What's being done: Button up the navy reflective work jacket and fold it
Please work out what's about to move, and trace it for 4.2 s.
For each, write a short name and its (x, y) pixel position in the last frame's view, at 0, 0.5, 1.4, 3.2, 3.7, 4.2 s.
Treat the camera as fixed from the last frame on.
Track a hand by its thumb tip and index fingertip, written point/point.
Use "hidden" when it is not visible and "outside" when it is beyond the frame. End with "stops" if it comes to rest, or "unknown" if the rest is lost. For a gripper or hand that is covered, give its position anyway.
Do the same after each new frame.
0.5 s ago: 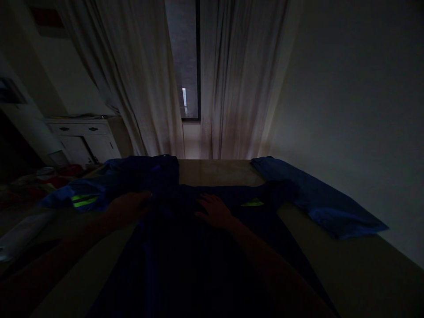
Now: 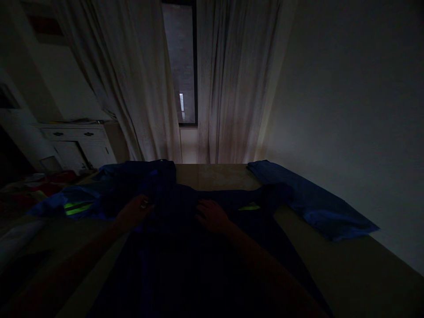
navy reflective work jacket: (205, 247) (204, 253) (208, 242) (223, 242) stops
left hand: (157, 205)/(153, 204) (139, 219)/(144, 212) unknown

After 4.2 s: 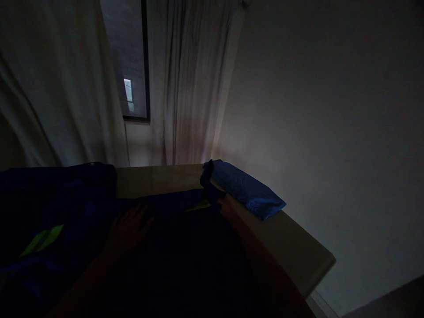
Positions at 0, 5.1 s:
navy reflective work jacket: (179, 252) (259, 195)
right hand: (214, 194)/(215, 188) (195, 182)/(195, 175)

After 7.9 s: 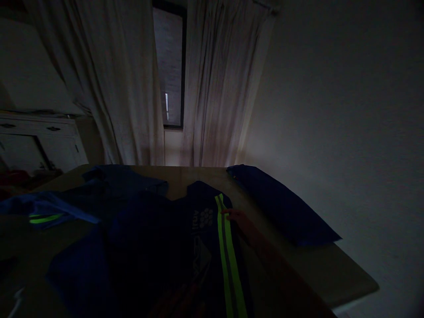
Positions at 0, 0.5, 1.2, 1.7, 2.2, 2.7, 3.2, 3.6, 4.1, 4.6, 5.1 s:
navy reflective work jacket: (162, 252) (199, 215) (185, 216) (190, 214) (195, 244) (186, 250) (191, 246) (193, 238) (190, 228) (186, 231) (190, 230)
right hand: (226, 217)/(220, 213) (311, 164)/(290, 164) (220, 244)/(219, 225) (224, 240)/(217, 238) (277, 245)/(267, 246) (217, 244)/(217, 238) (251, 197)/(244, 192) (206, 201)/(210, 195) (196, 197)/(197, 189) (187, 211)/(185, 206) (187, 227)/(188, 222)

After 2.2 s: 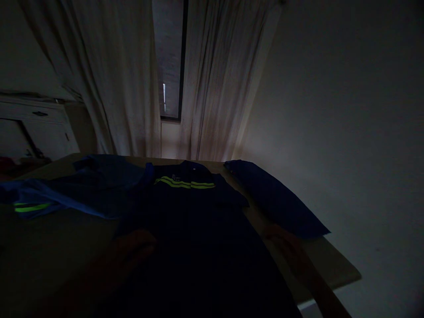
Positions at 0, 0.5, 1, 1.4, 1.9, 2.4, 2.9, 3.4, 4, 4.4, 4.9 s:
navy reflective work jacket: (192, 234) (182, 241) (188, 237) (189, 230) (187, 222) (182, 224) stops
left hand: (149, 243)/(156, 238) (171, 303)/(184, 266) unknown
right hand: (271, 236)/(262, 237) (213, 235)/(213, 229) (248, 191)/(241, 186) (203, 194)/(207, 188) (192, 189)/(194, 182) (184, 203)/(181, 198) (183, 218)/(184, 213) (186, 195)/(189, 196) (187, 194)/(189, 196) (188, 194)/(189, 196) (191, 192)/(192, 191)

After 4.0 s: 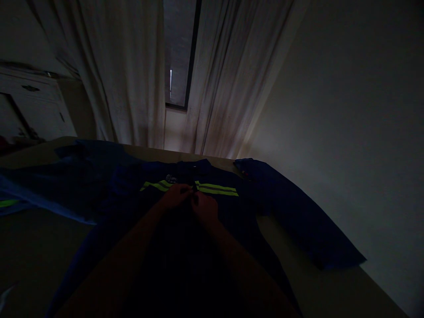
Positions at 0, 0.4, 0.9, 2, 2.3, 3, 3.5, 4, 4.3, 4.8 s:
navy reflective work jacket: (185, 234) (186, 235) (187, 236) (188, 241) (188, 244) (189, 241) (187, 244) (185, 248) stops
left hand: (193, 191)/(193, 193) (192, 191)/(192, 194) (191, 197)/(196, 193) (194, 207)/(198, 209) (194, 216)/(197, 215) (194, 218)/(192, 217) (190, 212)/(190, 215) (190, 228)/(196, 220) (190, 243)/(192, 243) (189, 257)/(188, 258)
right hand: (191, 197)/(194, 199) (193, 197)/(194, 199) (197, 194)/(197, 193) (195, 216)/(197, 217) (200, 215)/(200, 214) (187, 243)/(190, 239) (190, 236)/(192, 235) (176, 282)/(184, 262) (178, 288)/(188, 279) (189, 282)/(186, 278)

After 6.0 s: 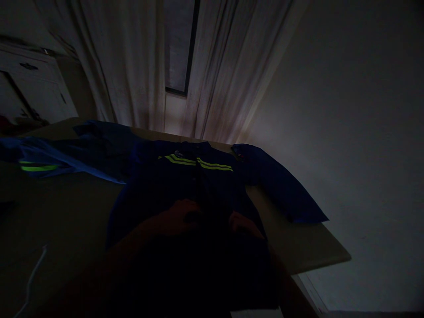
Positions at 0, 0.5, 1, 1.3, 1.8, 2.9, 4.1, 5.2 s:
left hand: (197, 228)/(204, 213) (197, 220)/(202, 200) (198, 237)/(209, 218) (200, 241)/(209, 217) (198, 179)/(198, 180) (199, 173)/(199, 174) stops
right hand: (233, 231)/(234, 237) (219, 239)/(214, 243) (204, 216)/(205, 205) (213, 199)/(208, 188) (205, 187)/(209, 185) (204, 173)/(203, 172) (205, 176)/(202, 173) (204, 172)/(205, 175)

